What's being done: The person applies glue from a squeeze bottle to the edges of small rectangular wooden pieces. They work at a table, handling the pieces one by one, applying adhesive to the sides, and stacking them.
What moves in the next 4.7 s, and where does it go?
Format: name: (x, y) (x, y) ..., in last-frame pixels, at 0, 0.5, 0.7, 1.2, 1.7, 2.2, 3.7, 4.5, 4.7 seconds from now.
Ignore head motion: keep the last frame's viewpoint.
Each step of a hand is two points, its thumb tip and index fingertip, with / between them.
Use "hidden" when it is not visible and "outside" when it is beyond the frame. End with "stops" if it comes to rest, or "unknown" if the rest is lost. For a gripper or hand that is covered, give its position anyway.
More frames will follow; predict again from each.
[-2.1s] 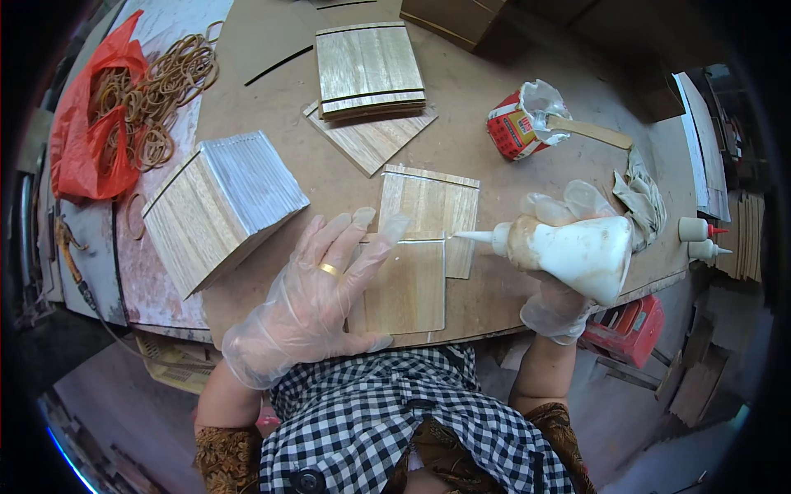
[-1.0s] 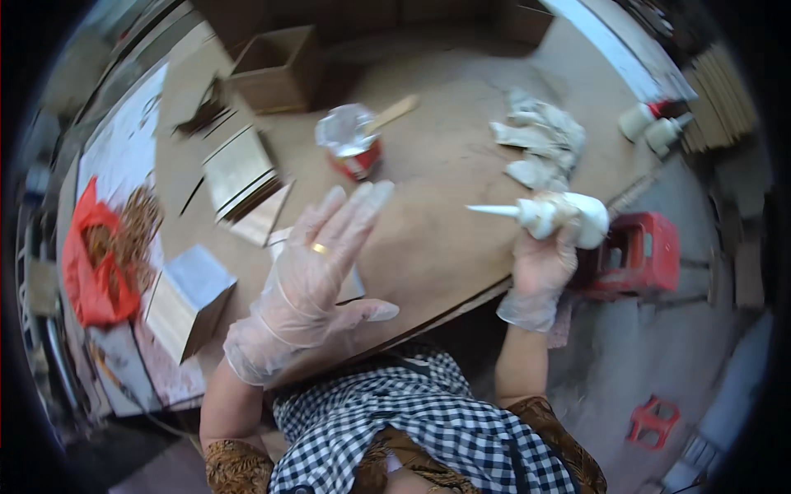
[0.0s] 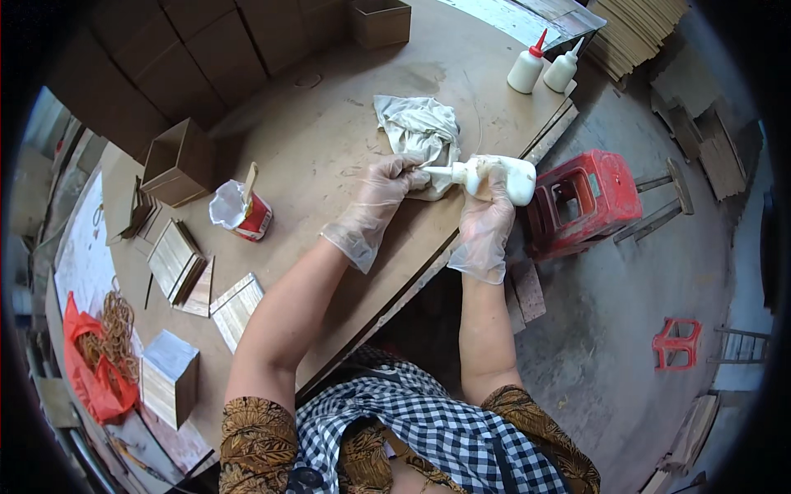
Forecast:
white squeeze glue bottle: (494, 178) (503, 166) (496, 150) (538, 111) (465, 125) (289, 243) (188, 367) (180, 384) (188, 377)
grooved wooden panel: (158, 391) (158, 391) (158, 391) (158, 391) (158, 391) (158, 391) (246, 396) stops
left hand: (425, 175)/(427, 161) (430, 191)/(426, 187) (433, 197)/(428, 192) (432, 197)/(433, 196) (293, 348)/(268, 321) (211, 425)/(137, 390) (274, 431)/(247, 415) (267, 425)/(249, 414) (265, 425)/(249, 414)
right hand: (497, 169)/(500, 162) (506, 156)/(505, 151) (495, 138)/(497, 135) (557, 103)/(535, 93) (507, 122)/(462, 98) (306, 247)/(276, 197) (186, 400)/(174, 318) (186, 417)/(169, 346) (191, 413)/(177, 335)

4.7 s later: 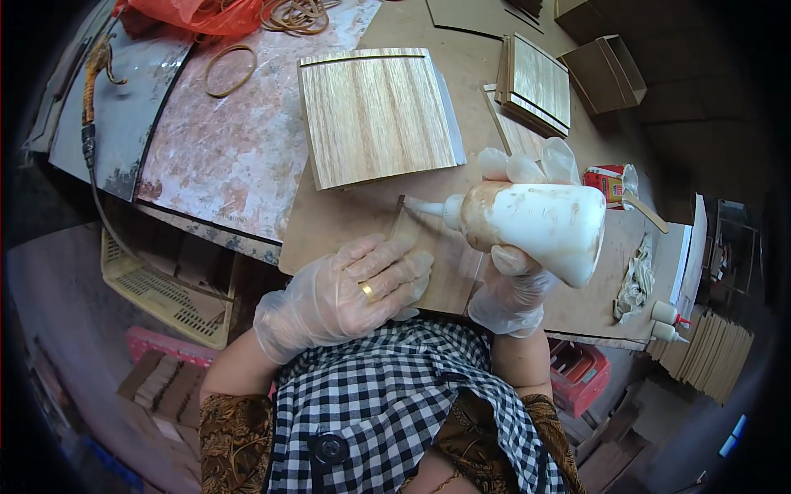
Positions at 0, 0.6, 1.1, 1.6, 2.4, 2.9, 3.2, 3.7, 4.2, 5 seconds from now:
white squeeze glue bottle: (531, 222) (539, 229) (531, 230) (565, 242) (596, 248) (615, 224) (639, 119) outside outside outside
left hand: (401, 299)/(417, 279) (401, 300)/(418, 280) (400, 297)/(418, 278) (398, 303)/(413, 284) (395, 309)/(404, 288) (411, 326)/(416, 289) (369, 230)/(303, 92) (353, 239)/(300, 61) (355, 240)/(295, 62) (354, 234)/(298, 55)
right hand: (489, 258)/(527, 150) (503, 255)/(525, 164) (481, 262)/(506, 178) (542, 260)/(554, 194) (579, 300)/(601, 204) (654, 255)/(629, 188) (688, 165)/(643, 77) outside outside outside

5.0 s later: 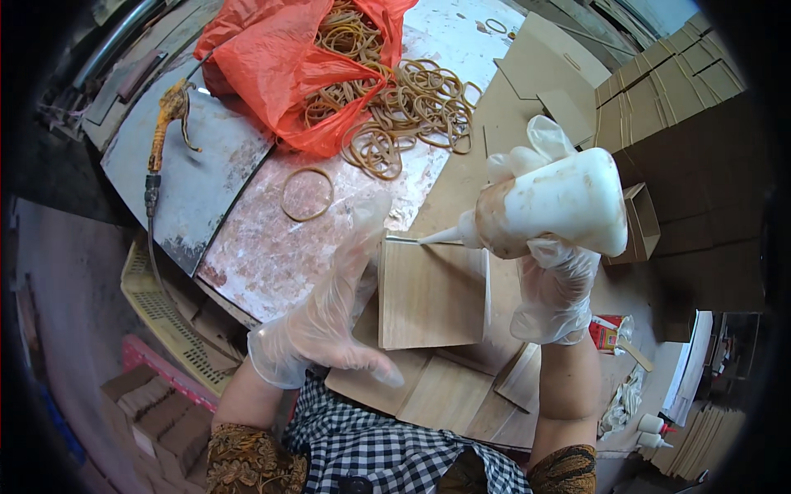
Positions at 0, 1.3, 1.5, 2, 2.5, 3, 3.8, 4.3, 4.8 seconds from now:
white squeeze glue bottle: (546, 207) (650, 344) (641, 360) (624, 325) (549, 219) (519, 208) (576, 220) (572, 209) (510, 188)
grooved wooden panel: (431, 291) (437, 365) (449, 409) (442, 398) stops
grooved wooden panel: hidden (422, 271) (422, 271) (422, 271) (433, 287) stops
left hand: (398, 376)/(379, 220) (403, 418)/(420, 331) (412, 452)/(446, 364) (390, 416)/(374, 322) (403, 370)/(378, 213) unknown
right hand: (513, 254)/(526, 144) (661, 379)/(672, 299) (651, 393)/(660, 321) (640, 361)/(640, 273) (534, 254)/(557, 141) (502, 251)/(521, 131) (561, 244)/(579, 155) (566, 228)/(566, 152) (487, 225)/(507, 133)

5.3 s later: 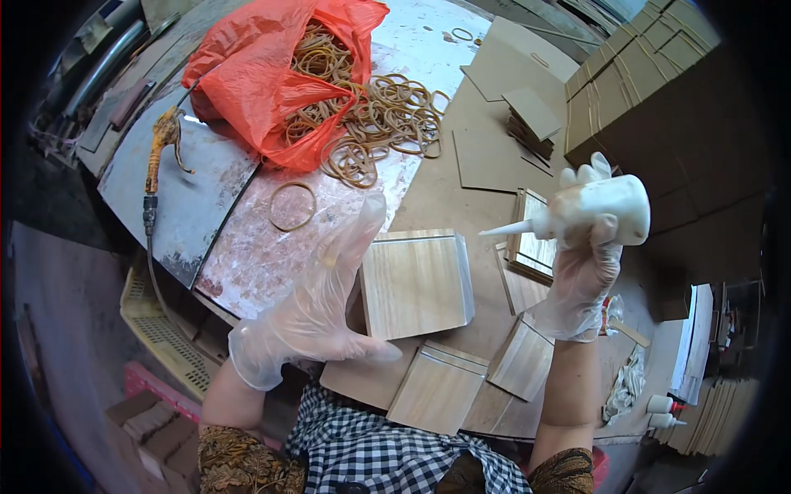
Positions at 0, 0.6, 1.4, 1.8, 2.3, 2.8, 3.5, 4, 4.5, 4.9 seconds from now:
white squeeze glue bottle: (593, 212) (628, 326) (573, 245) (490, 199) (470, 194) (521, 197) (589, 218) (630, 298) (611, 322) (610, 296)
grooved wooden panel: (414, 284) (451, 389) (435, 397) (435, 397) (435, 397) (435, 397) (435, 397) (435, 397) hidden hidden
grooved wooden panel: hidden (417, 284) (417, 284) (412, 285) (414, 285) (413, 285) (416, 283) (434, 315) (436, 408) (433, 408)
left hand: (387, 349)/(379, 218) (408, 432)/(450, 329) (395, 353)/(358, 218) (393, 356)/(355, 209) (394, 362)/(353, 216) (397, 356)/(356, 218) (398, 350)/(389, 215) (400, 367)/(419, 284) (406, 456)/(439, 375) (408, 372)/(385, 254)
right hand: (612, 222)/(599, 171) (649, 345)/(641, 295) (589, 257)/(578, 186) (464, 224)/(491, 130) (447, 225)/(474, 138) (498, 210)/(520, 141) (603, 219)/(597, 175) (650, 312)/(637, 265) (628, 333)/(626, 298) (632, 308)/(624, 265)

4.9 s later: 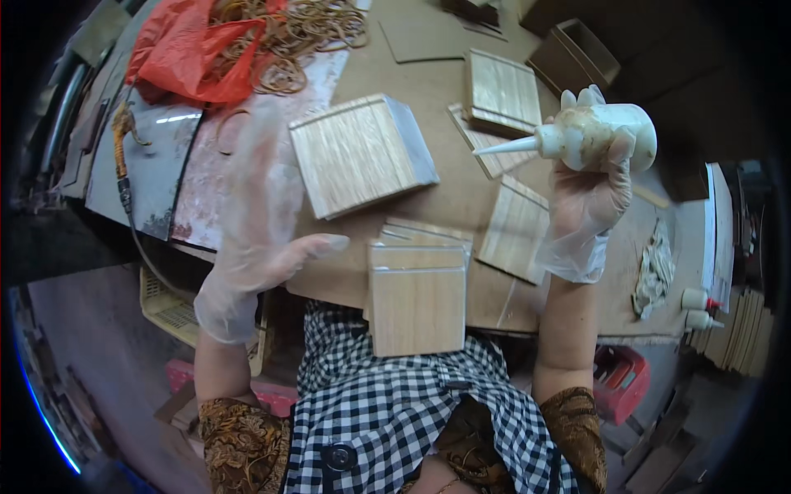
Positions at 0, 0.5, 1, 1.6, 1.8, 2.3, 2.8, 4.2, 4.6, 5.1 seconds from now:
white squeeze glue bottle: (598, 137) (401, 23) (352, 36) (418, 25) (448, 27) (520, 42) (637, 148) (638, 147) (422, 22) (382, 25)
grooved wooden panel: (353, 156) (353, 157) (355, 156) (357, 157) (359, 158) (359, 155) (365, 159) (509, 249) stops
left hand: (353, 247)/(291, 122) (345, 231)/(287, 115) (347, 231)/(279, 112) (348, 229)/(287, 115) (347, 229)/(285, 116) (342, 224)/(279, 101) (341, 223)/(312, 119) (355, 229)/(326, 74) (346, 230)/(308, 86) unknown
right hand: (628, 144)/(606, 103) (375, 36)/outside (319, 62)/outside (388, 34)/outside (420, 26)/outside (518, 32)/(525, 7) (663, 162)/(639, 115) (667, 161)/(646, 105) (392, 30)/outside (345, 46)/outside

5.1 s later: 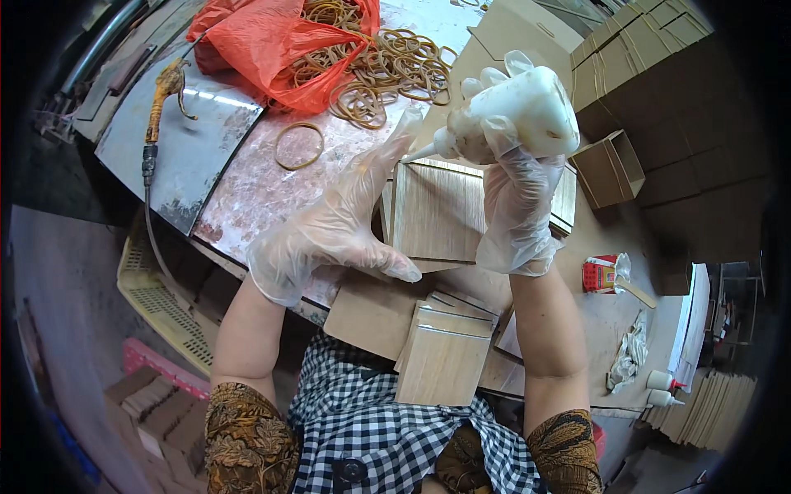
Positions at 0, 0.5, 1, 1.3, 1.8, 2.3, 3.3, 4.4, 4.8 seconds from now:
white squeeze glue bottle: (510, 120) (543, 128) (588, 158) (632, 206) (639, 267) (623, 227) (496, 131) (557, 146) (584, 161)
grooved wooden panel: (438, 211) (437, 210) (439, 209) (451, 218) (452, 363) (445, 361) stops
right hand: (482, 130)/(516, 74) (521, 131)/(546, 88) (588, 153)/(600, 128) (648, 209)/(641, 176) (658, 276)/(650, 240) (646, 243)/(634, 192) (472, 149)/(502, 81) (536, 148)/(557, 105) (582, 158)/(595, 126)

